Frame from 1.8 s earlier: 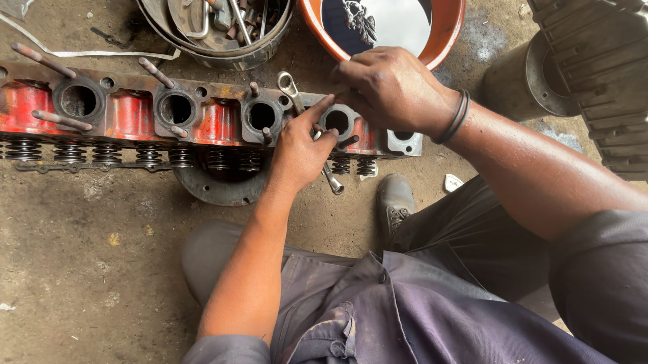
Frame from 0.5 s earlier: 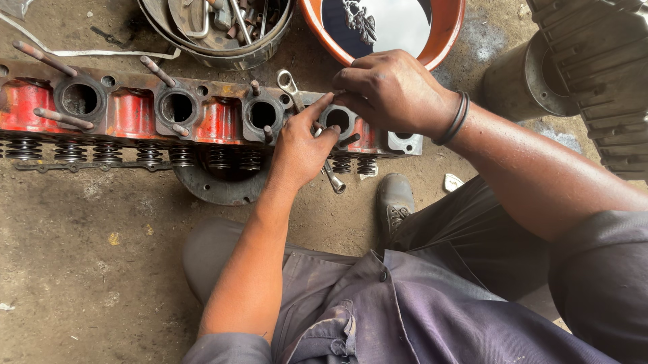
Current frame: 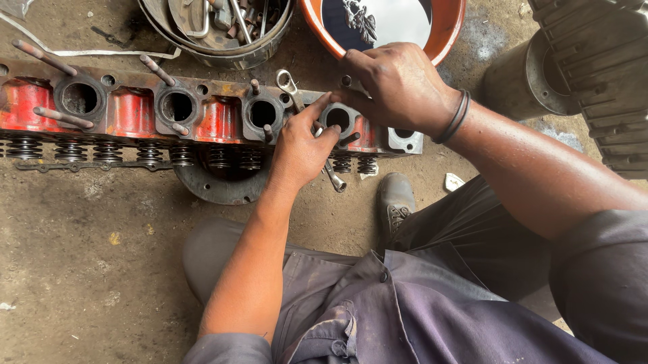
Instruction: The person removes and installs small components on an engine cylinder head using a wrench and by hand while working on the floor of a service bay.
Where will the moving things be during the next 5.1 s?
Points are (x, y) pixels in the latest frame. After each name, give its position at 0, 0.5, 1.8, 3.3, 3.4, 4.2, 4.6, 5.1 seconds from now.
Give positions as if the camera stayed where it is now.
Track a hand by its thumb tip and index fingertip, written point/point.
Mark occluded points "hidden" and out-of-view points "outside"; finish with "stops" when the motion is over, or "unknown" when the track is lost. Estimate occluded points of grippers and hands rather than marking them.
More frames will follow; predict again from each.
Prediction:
long steel ring wrench: (312, 131) (312, 131) (305, 128) (234, 128) (180, 145) (312, 110) (307, 110) (316, 108)
shiny open-end wrench: hidden hidden hidden (316, 150) (359, 127) (389, 73) (391, 88) (395, 63)
left hand: (337, 128)/(329, 93) (338, 129)/(329, 92) (317, 121)/(331, 100) (179, 146)/(187, 74) (153, 132)/(151, 72) (341, 100)/(338, 84) (346, 94)/(337, 83) (347, 94)/(336, 85)
right hand: (337, 100)/(352, 78) (345, 92)/(350, 78) (344, 95)/(338, 78) (344, 149)/(346, 142) (378, 120)/(370, 117) (389, 79)/(389, 70) (395, 99)/(389, 93) (396, 64)/(387, 62)

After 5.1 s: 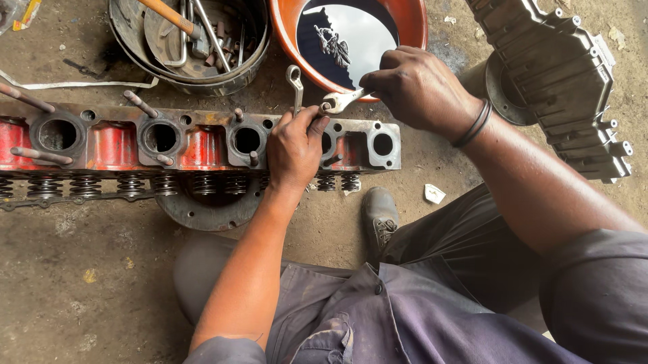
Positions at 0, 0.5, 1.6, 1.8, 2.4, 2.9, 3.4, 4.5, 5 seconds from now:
shiny open-end wrench: (371, 88) (372, 90) (372, 113) (350, 150) hidden hidden (362, 76) hidden (332, 150)
right hand: (371, 89)/(363, 87) (358, 98)/(357, 86) (363, 128)/(366, 111) (371, 199)/(358, 181) (257, 167)/(260, 133) (230, 118)/(211, 100) (370, 46)/(383, 61) unknown

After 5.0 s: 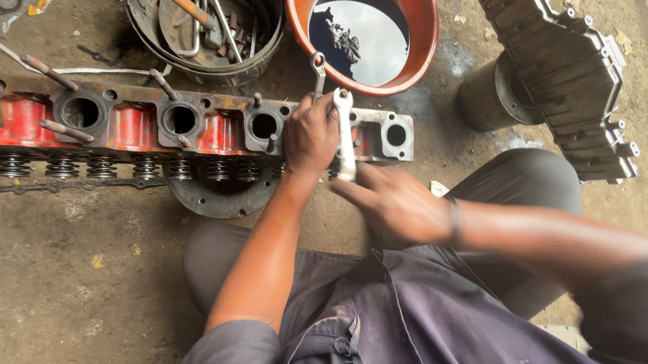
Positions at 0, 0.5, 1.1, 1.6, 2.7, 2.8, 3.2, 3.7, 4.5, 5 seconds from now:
shiny open-end wrench: (346, 140) (346, 52) (390, 104) hidden hidden (340, 59) (395, 91) (383, 119) (344, 138) (316, 129)
right hand: (366, 199)/(340, 177) (328, 17)/(337, 19) (393, 100)/(399, 89) (300, 80)/(295, 64) (294, 59)/(296, 52) (316, 37)/(320, 38) (414, 80)/(416, 87) (397, 138)/(408, 121) (332, 192)/(326, 179) (269, 164)/(262, 156)

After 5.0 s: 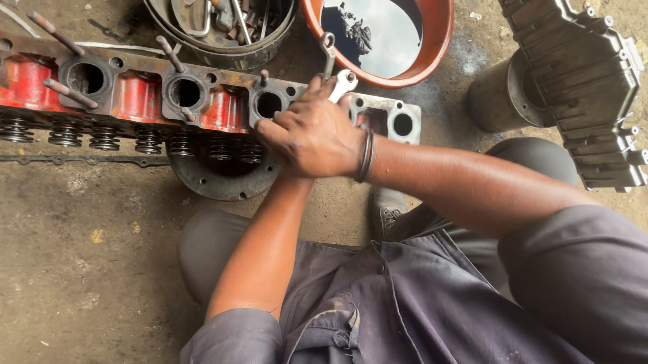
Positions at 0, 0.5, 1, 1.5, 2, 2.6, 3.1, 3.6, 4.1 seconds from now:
long steel ring wrench: (322, 99) (319, 111) (324, 116) (323, 118) (324, 116) (324, 115) (329, 118) (328, 118) (334, 120)
shiny open-end wrench: (325, 111) (362, 79) (389, 55) (387, 64) (391, 60) (397, 66) (400, 65) (397, 66) (401, 71)
small hex nut: (350, 77) (350, 80) (355, 83) (353, 86) (355, 83) (355, 84) (361, 81) stops
left hand: (349, 107)/(344, 82) (328, 103)/(339, 69) (359, 98)/(350, 82) (356, 98)/(346, 87) (355, 98)/(350, 86) (356, 102)/(349, 80) (356, 105)/(353, 76) (371, 119)/(351, 83) (385, 152)/(358, 78)

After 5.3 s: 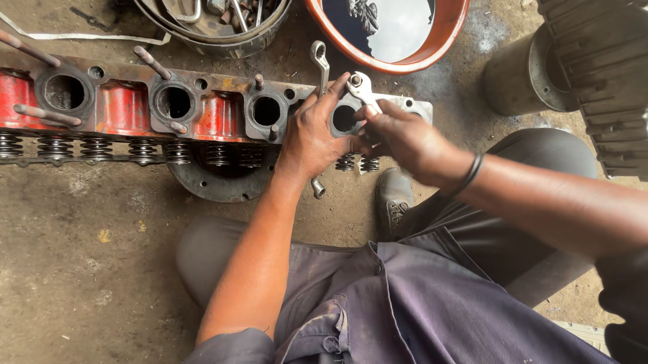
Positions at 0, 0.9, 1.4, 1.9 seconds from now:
shiny open-end wrench: (382, 116) (398, 91) (395, 87) (371, 117)
right hand: (371, 112)/(358, 119) (390, 83)/(391, 107) (387, 83)/(396, 102) (371, 108)/(360, 119)

